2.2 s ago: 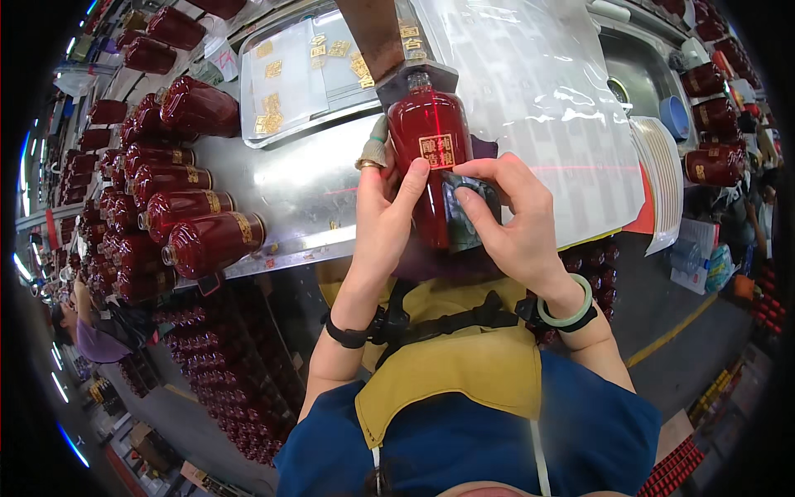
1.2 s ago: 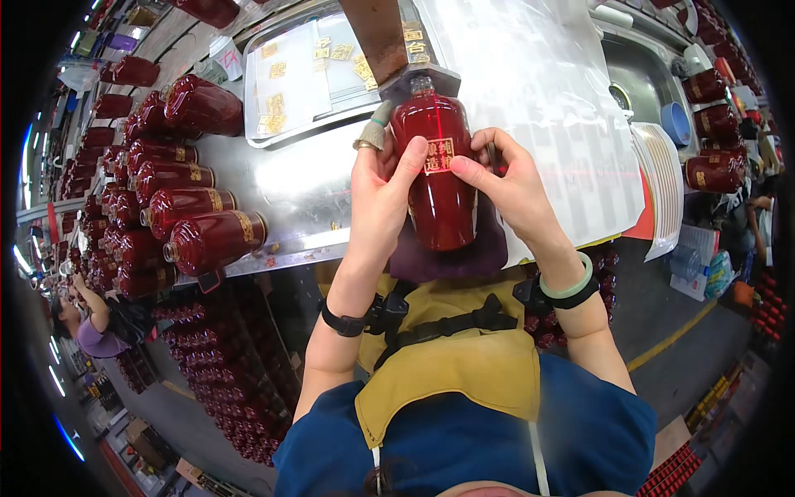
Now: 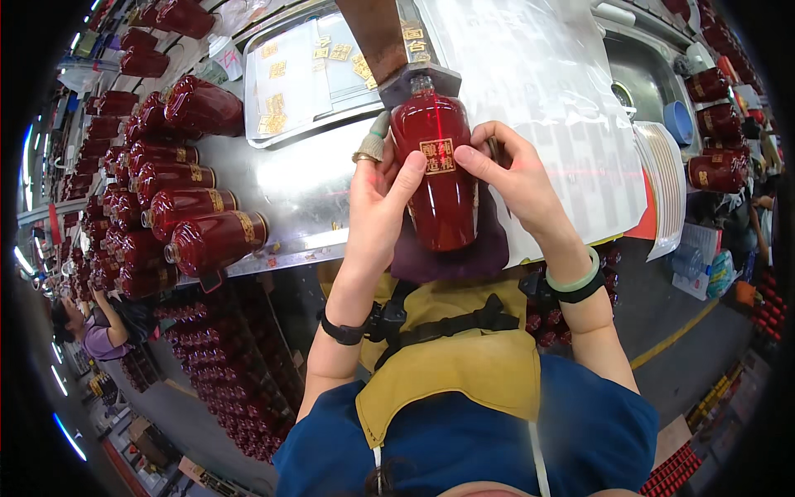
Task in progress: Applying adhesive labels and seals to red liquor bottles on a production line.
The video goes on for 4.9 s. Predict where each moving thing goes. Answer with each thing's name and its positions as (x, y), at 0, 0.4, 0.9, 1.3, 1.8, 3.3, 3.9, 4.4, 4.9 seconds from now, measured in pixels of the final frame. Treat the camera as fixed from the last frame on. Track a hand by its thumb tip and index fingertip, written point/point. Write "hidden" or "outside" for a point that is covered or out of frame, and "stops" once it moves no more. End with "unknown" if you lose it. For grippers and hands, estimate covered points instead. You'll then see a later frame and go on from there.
red liquor bottle: (435, 168) (436, 166) (436, 166) (437, 167) (432, 170) (443, 164) (306, 175) (231, 148) (259, 162)
small dark scraper: (494, 152) (492, 152) (491, 151) (491, 145) hidden (490, 98) (386, 105) (185, 120) (239, 149)
smartphone in a red case: (211, 281) (211, 281) (211, 281) (211, 281) (211, 281) (211, 281) (211, 281) (211, 281) (200, 240)
left hand: (418, 153)/(396, 119) (429, 157)/(399, 119) (437, 160)/(401, 124) (439, 161)/(395, 124) (317, 187)/(354, 151) (399, 140)/(418, 151) (332, 173)/(289, 151) (285, 140)/(213, 151) (228, 243)/(191, 261)
right hand: (455, 152)/(468, 148) (451, 155)/(470, 150) (451, 155)/(469, 148) (482, 140)/(475, 120) (434, 179)/(420, 166) (489, 110)/(484, 93) (341, 159)/(348, 115) (180, 152)/(178, 131) (241, 171)/(221, 162)

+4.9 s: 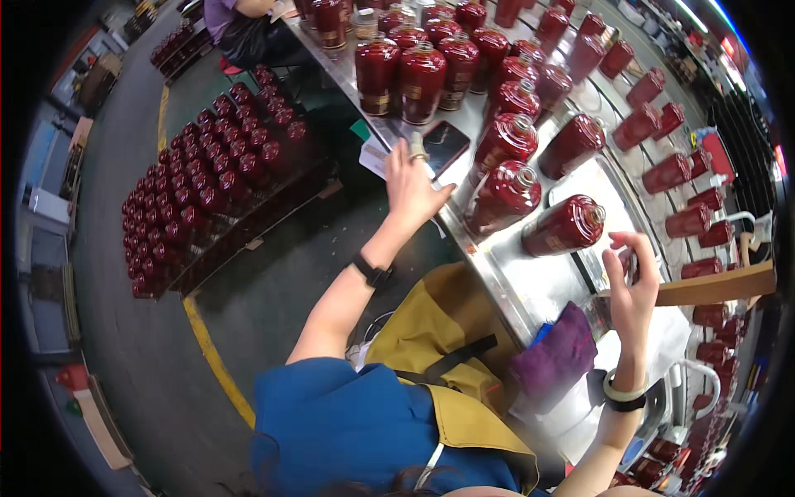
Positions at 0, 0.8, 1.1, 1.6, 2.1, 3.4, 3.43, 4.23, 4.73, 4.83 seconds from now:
small dark scraper: (629, 265) (620, 353) (626, 396) (611, 403) (596, 409) (511, 128) (506, 128) (539, 94) (593, 222) (586, 219)
smartphone in a red case: (440, 148) (356, 239) (429, 217) (391, 167) hidden hidden hidden hidden hidden hidden
red liquor bottle: (503, 199) (503, 199) (503, 199) (503, 199) (503, 199) (397, 104) stops
red liquor bottle: (506, 145) (506, 145) (506, 145) (506, 145) (506, 145) (490, 151) (487, 151) (509, 116) (512, 122) (512, 122)
left hand: (445, 181)/(415, 139) (366, 256)/(341, 238) (430, 244)/(412, 220) (400, 181)/(380, 169) (373, 147)/(361, 142) (419, 130)/(387, 104) (419, 130)/(387, 104) (496, 178)/(496, 144) (569, 174)/(551, 136) (566, 173)/(551, 137)
right hand: (606, 257)/(612, 242) (605, 338)/(609, 327) (615, 377)/(618, 370) (606, 393)/(612, 386) (590, 391)/(593, 387) (504, 124)/(518, 120) (499, 124)/(513, 118) (529, 95)/(541, 77) (582, 212)/(596, 196) (573, 211)/(585, 200)

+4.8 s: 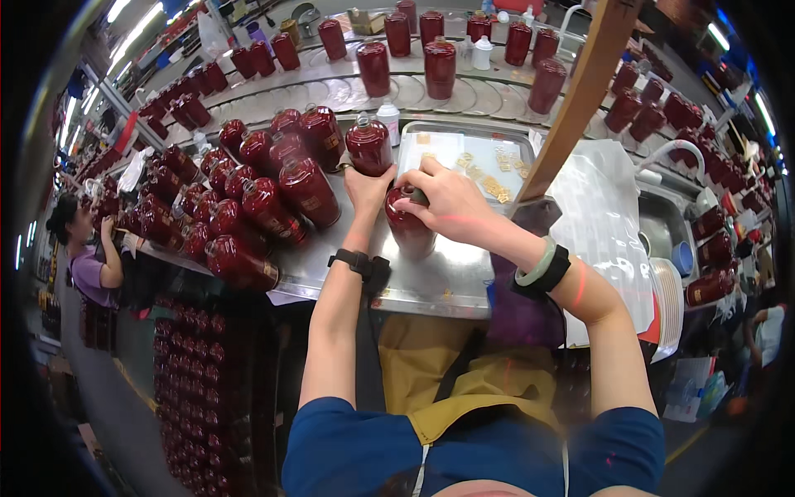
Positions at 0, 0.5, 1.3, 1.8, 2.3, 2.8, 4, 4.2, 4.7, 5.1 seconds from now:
red liquor bottle: (410, 221) (373, 188) (368, 146) stops
small dark scraper: (419, 196) (381, 153) (514, 219) (570, 265) hidden hidden hidden hidden hidden hidden
red liquor bottle: (369, 145) (327, 259) (455, 272) (543, 269) (538, 258) (533, 266) (529, 262) (541, 262) (542, 269) (542, 274)
red liquor bottle: (373, 68) (373, 68) (373, 68) (373, 68) (373, 68) (373, 68) (618, 89) (643, 115) (555, 293) (381, 257)
red liquor bottle: (440, 68) (440, 68) (440, 68) (440, 68) (440, 68) (637, 107) (648, 115) (675, 138) (634, 275) (452, 261)
left hand: (394, 169)/(361, 156) (371, 273)/(315, 248) (452, 283)/(442, 256) (533, 260)/(525, 254) (545, 293)/(523, 250) (542, 309)/(509, 244) (541, 304)/(513, 254) (549, 299)/(508, 232) (560, 376)/(550, 273) (432, 297)/(383, 256)
right hand: (402, 205)/(405, 185) (370, 162)/(374, 148) (488, 221)/(485, 199) (553, 261)/(541, 251) (618, 134)/(612, 119) (625, 99)/(622, 86) (630, 70)/(627, 67) (653, 89)/(649, 87) (628, 244)/(610, 233) (469, 232)/(427, 218)

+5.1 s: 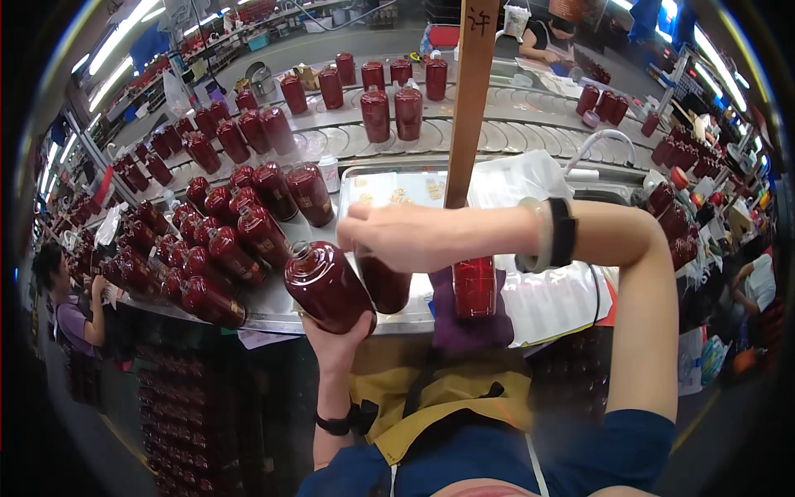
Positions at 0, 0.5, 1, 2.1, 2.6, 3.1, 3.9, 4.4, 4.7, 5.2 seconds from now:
small dark scraper: hidden hidden hidden hidden hidden hidden (517, 301) (524, 289) (531, 276) (533, 273)
red liquor bottle: (475, 281) (475, 281) (475, 281) (471, 273) (471, 277) (471, 282) (478, 274) (485, 264) (493, 254) (493, 252)
red liquor bottle: (329, 287) (304, 266) (302, 274) (317, 274) stops
red liquor bottle: (385, 280) (350, 257) (354, 249) stops
left hand: (370, 311)/(326, 283) (340, 277)/(297, 263) (340, 278)/(292, 270) (437, 258)/(439, 252) (401, 237)/(374, 226) (411, 240)/(391, 215) (335, 361)/(331, 339) (310, 418)/(309, 410) (272, 459)/(271, 453) (318, 437)/(319, 432)
right hand: (385, 247)/(349, 241) (327, 238)/(325, 230) (382, 244)/(371, 232) (478, 323)/(497, 273) (480, 329)/(497, 277) (481, 332)/(495, 279) (500, 314)/(501, 270) (506, 299)/(510, 261) (513, 288)/(519, 255) (514, 285)/(519, 253)

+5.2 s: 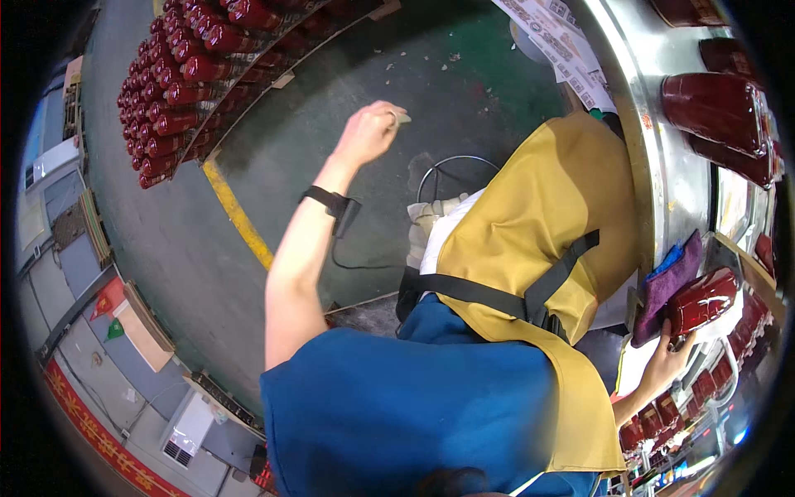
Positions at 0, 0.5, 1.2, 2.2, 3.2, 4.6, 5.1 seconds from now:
small dark scraper: (677, 342) (674, 337) (664, 328) hidden hidden (618, 352) (649, 359)
right hand: (670, 323)/(692, 320) (670, 318)/(693, 313) (655, 311)/(691, 311) (670, 405)/(674, 407) (682, 329)/(723, 292) (611, 350)/(618, 335) (644, 355)/(656, 339)

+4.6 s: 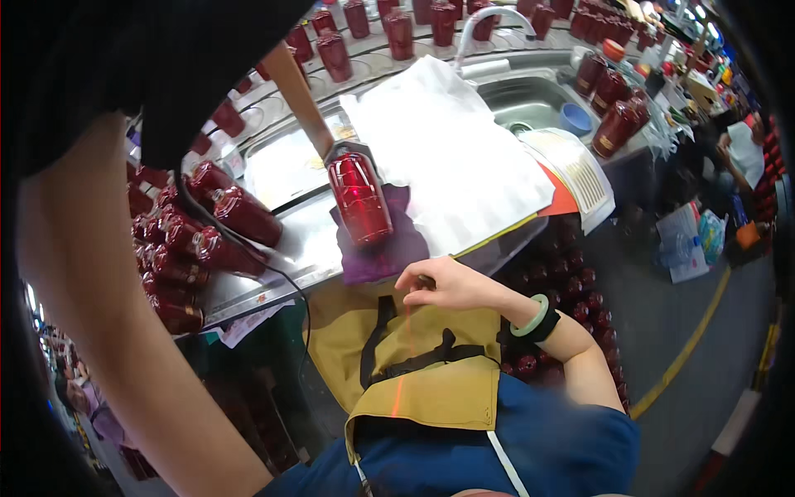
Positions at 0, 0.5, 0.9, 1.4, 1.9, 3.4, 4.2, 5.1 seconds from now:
small dark scraper: (425, 282) (395, 267) (390, 233) (403, 199) (418, 192) hidden hidden hidden
red liquor bottle: (359, 198) (359, 198) (359, 198) (359, 198) (359, 198) (365, 206) (367, 210) (367, 215)
small gold label: hidden hidden hidden hidden (264, 157) hidden (366, 200) (361, 204)
left hand: (174, 205)/(171, 183) (97, 79)/(98, 51) unknown
right hand: (408, 302)/(404, 291) (377, 287)/(370, 273) (368, 252)/(363, 243) (381, 212)/(377, 206) (394, 203)/(391, 196) (369, 202)/(378, 167) (387, 127)/(402, 98) (470, 200)/(489, 212)

